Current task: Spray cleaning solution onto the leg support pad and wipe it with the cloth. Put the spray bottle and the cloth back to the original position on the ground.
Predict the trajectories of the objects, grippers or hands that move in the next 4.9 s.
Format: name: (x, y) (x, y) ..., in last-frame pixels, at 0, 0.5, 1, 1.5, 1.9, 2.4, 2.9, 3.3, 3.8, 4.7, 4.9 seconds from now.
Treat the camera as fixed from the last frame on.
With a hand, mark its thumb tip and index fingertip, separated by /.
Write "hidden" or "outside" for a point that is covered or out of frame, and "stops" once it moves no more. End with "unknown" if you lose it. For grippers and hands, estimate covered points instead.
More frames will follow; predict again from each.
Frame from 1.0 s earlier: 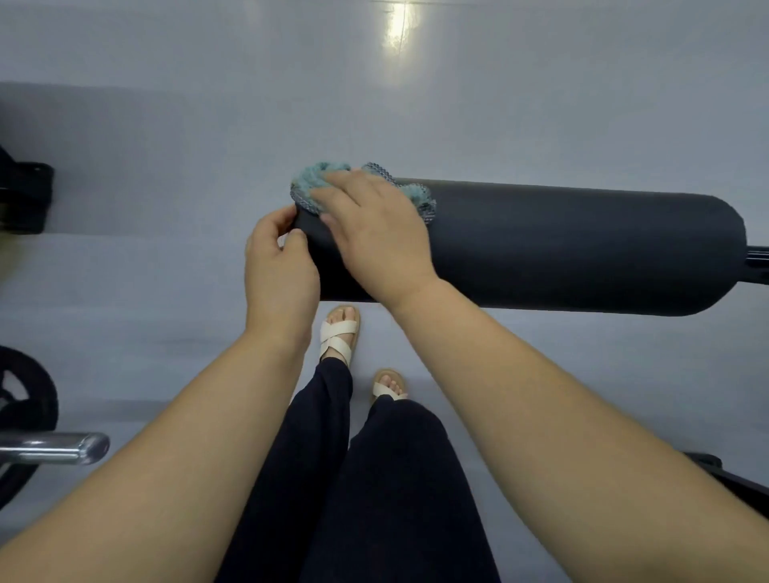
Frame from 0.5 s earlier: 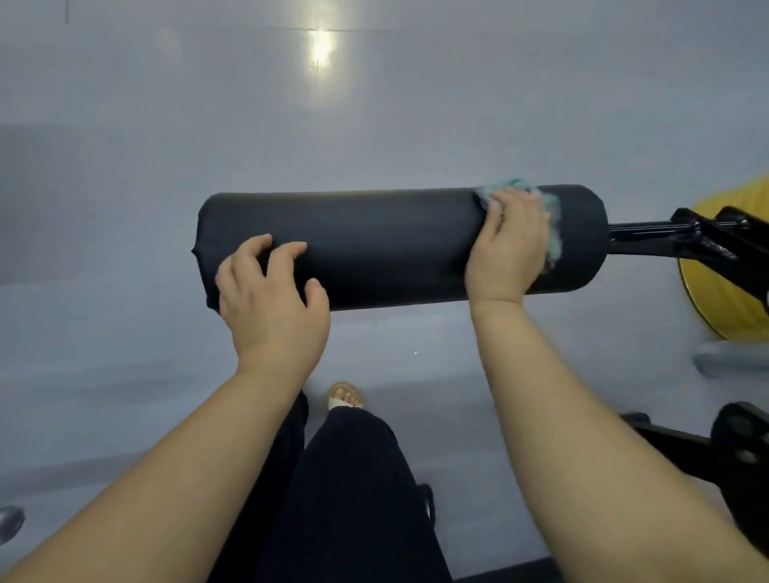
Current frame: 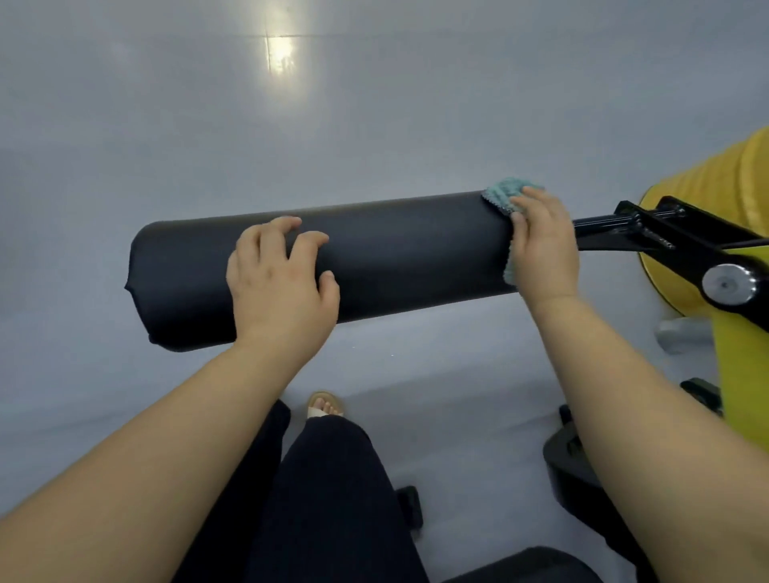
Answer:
teal cleaning cloth: (512, 210) (325, 209) (391, 205) (397, 218) (482, 215) (297, 332) outside hidden outside outside hidden
left hand: (320, 268)/(314, 232) (187, 254)/(160, 231) (180, 249)/(137, 239) (199, 281)/(158, 240) (271, 281)/(257, 247) (243, 284)/(257, 283) outside unknown
right hand: (518, 213)/(512, 204) (231, 200)/(244, 203) (344, 184)/(348, 199) (377, 203)/(380, 204) (445, 213)/(445, 202) (272, 303)/(261, 296) (323, 569)/(328, 572) unknown

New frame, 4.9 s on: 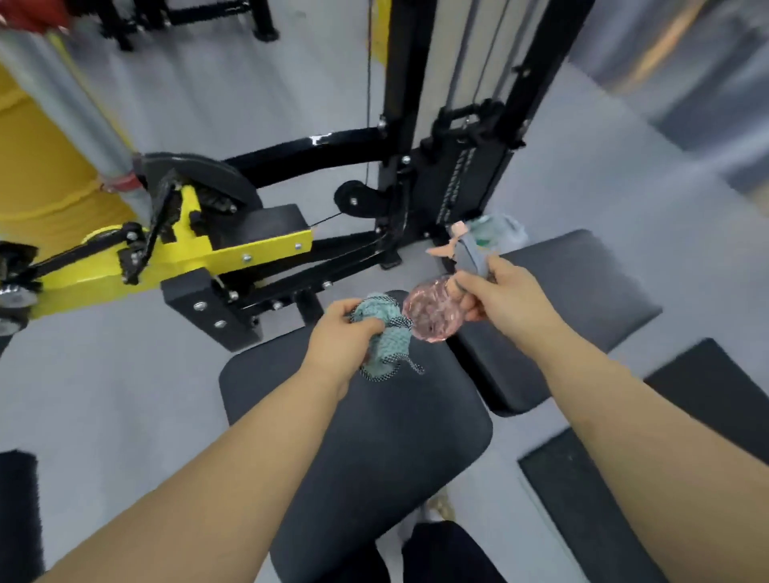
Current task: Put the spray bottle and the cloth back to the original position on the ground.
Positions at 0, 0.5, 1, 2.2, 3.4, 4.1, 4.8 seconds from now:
teal cleaning cloth: (384, 335) (733, 475) outside outside (632, 209) (565, 250) (508, 225)
pink spray bottle: (441, 299) outside outside outside (588, 208) (532, 260) (532, 252)
left hand: (382, 320)/(373, 303) (737, 462)/(728, 436) outside outside/(767, 183) (629, 211)/(622, 215) (563, 253)/(558, 258) (519, 231)/(513, 242)
right hand: (459, 277)/(456, 286) outside outside outside (595, 201)/(587, 204) (535, 258)/(532, 259) (511, 226)/(498, 227)

